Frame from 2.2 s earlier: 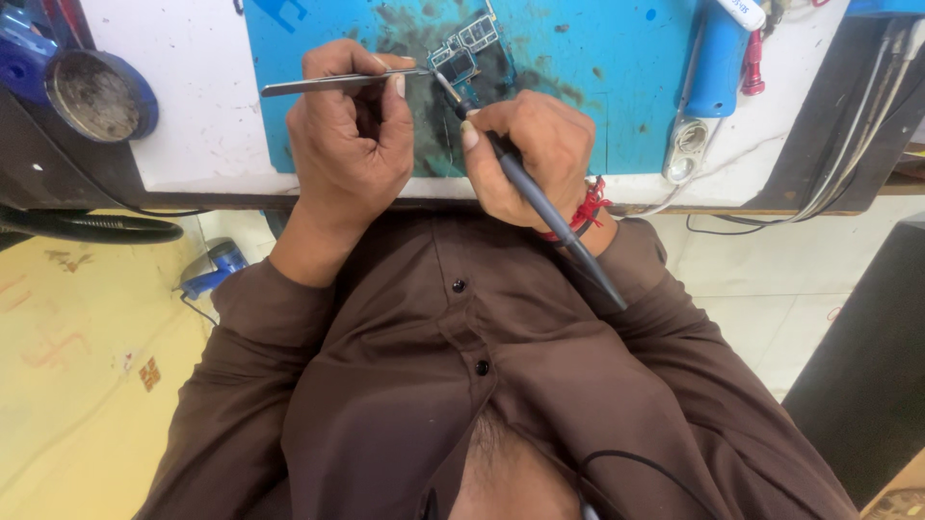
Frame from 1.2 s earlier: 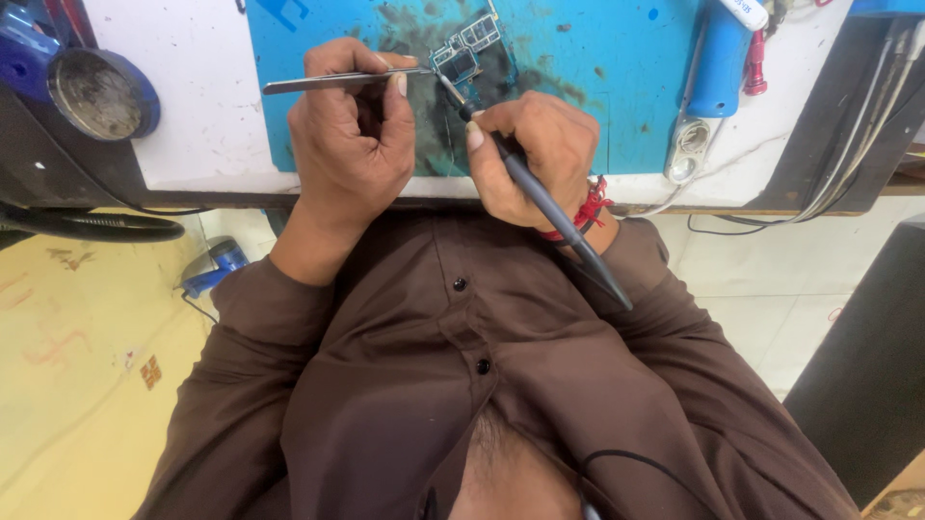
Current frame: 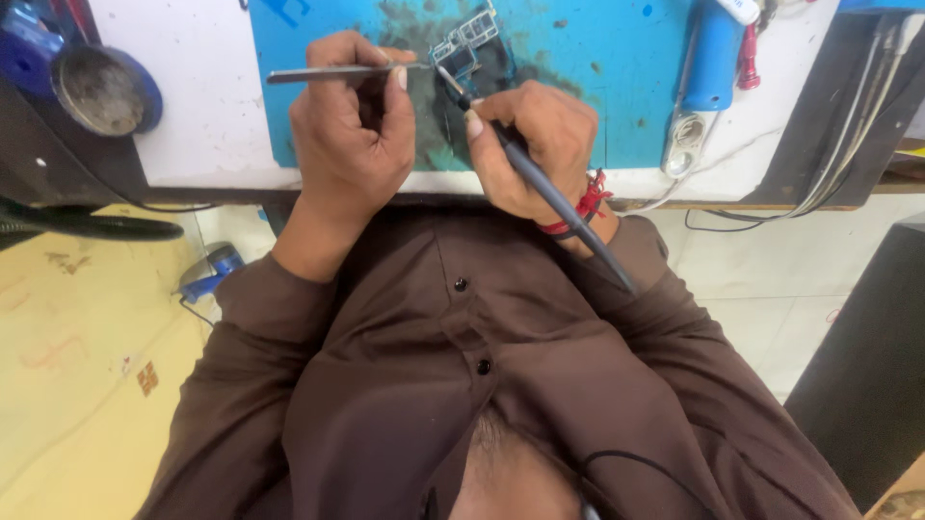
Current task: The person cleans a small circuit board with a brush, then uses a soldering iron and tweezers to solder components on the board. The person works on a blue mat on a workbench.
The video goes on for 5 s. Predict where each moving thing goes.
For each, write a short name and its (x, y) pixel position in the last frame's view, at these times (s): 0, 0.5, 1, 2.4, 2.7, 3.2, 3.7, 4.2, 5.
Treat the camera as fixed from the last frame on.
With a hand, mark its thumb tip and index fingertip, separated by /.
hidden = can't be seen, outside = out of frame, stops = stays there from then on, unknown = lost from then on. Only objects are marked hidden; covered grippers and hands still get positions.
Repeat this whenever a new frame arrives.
grey soldering iron: (525, 165) (579, 133) (525, 105) (488, 122) (518, 129) (525, 156) stops
metal tweezers: (345, 72) (340, 66) (314, 55) (320, 64) (334, 54) (348, 55) stops
small blue circuit board: (467, 46) (467, 46) (475, 39) (443, 67) (429, 69) stops
left hand: (395, 72)/(369, 59) (391, 69)/(364, 53) (374, 62)/(350, 53) (384, 65)/(356, 45) (396, 63)/(372, 43) (402, 55)/(383, 43) stops
right hand: (475, 115)/(487, 114) (544, 84)/(555, 62) (457, 93)/(522, 17) (452, 112)/(456, 76) (477, 104)/(513, 48) (490, 129)/(507, 115) stops

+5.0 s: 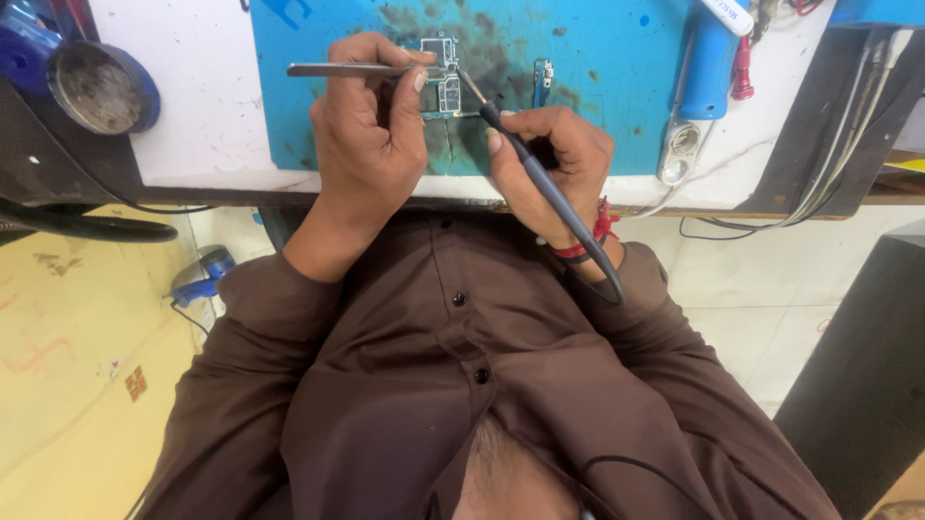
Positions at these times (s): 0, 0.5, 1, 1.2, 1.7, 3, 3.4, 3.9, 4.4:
grey soldering iron: (530, 165) (532, 167) (532, 166) (532, 165) (531, 166) (532, 167) (532, 167) (537, 163) (544, 121)
right hand: (496, 136)/(511, 124) (497, 135)/(512, 125) (497, 135)/(512, 125) (496, 134)/(511, 124) (498, 133)/(510, 123) (496, 135)/(511, 125) (497, 136)/(512, 123) (504, 135)/(517, 122) (520, 110)/(540, 49)

